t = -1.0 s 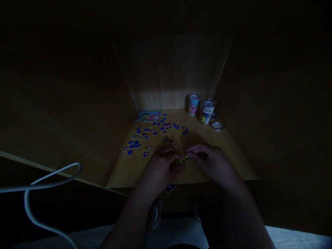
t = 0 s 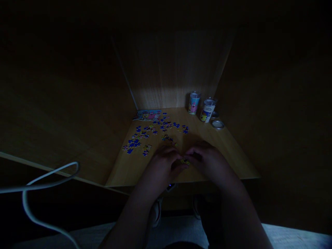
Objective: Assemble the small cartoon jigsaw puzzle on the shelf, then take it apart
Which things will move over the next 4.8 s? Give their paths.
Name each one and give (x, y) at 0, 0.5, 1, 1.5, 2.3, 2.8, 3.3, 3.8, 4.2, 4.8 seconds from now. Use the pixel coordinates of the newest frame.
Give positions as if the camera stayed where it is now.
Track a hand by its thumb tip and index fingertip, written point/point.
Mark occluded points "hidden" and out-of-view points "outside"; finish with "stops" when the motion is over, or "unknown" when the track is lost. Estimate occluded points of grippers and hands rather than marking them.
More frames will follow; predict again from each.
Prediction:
left hand: (186, 167)/(184, 164) (185, 165)/(183, 158) (188, 168)/(187, 165) (190, 170)/(191, 167) (190, 170)/(192, 168) (189, 169)/(190, 168) (189, 169)/(190, 167) (179, 157)/(183, 149) (181, 159)/(183, 151) (175, 153)/(172, 142)
right hand: (188, 157)/(186, 158) (196, 148)/(191, 148) (190, 150)/(192, 152) (191, 152)/(187, 153) (190, 152)/(186, 153) (189, 152)/(186, 154) (190, 151)/(186, 153) (192, 148)/(188, 149) stops

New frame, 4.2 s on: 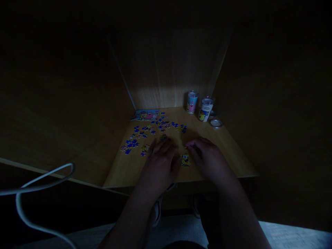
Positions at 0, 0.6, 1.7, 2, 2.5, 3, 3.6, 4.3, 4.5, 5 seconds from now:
small patterned jigsaw piece: hidden hidden hidden hidden hidden hidden (171, 150) (179, 155) stops
left hand: (179, 159)/(181, 150) (173, 152)/(170, 142) (176, 154)/(176, 148) (178, 157)/(180, 151) (178, 156)/(180, 149) (178, 157)/(179, 143) (170, 152)/(174, 150) (176, 159)/(180, 159) stops

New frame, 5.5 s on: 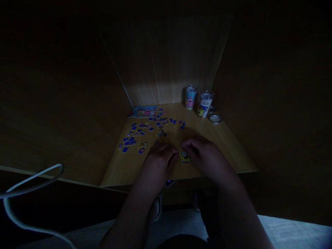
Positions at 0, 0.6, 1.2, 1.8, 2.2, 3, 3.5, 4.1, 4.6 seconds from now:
left hand: (176, 156)/(179, 158) (176, 156)/(179, 157) (176, 156)/(179, 158) (176, 155)/(179, 158) (176, 155)/(179, 157) (177, 155)/(180, 157) (175, 154)/(179, 153) (174, 160)/(186, 158) (176, 155)/(181, 152)

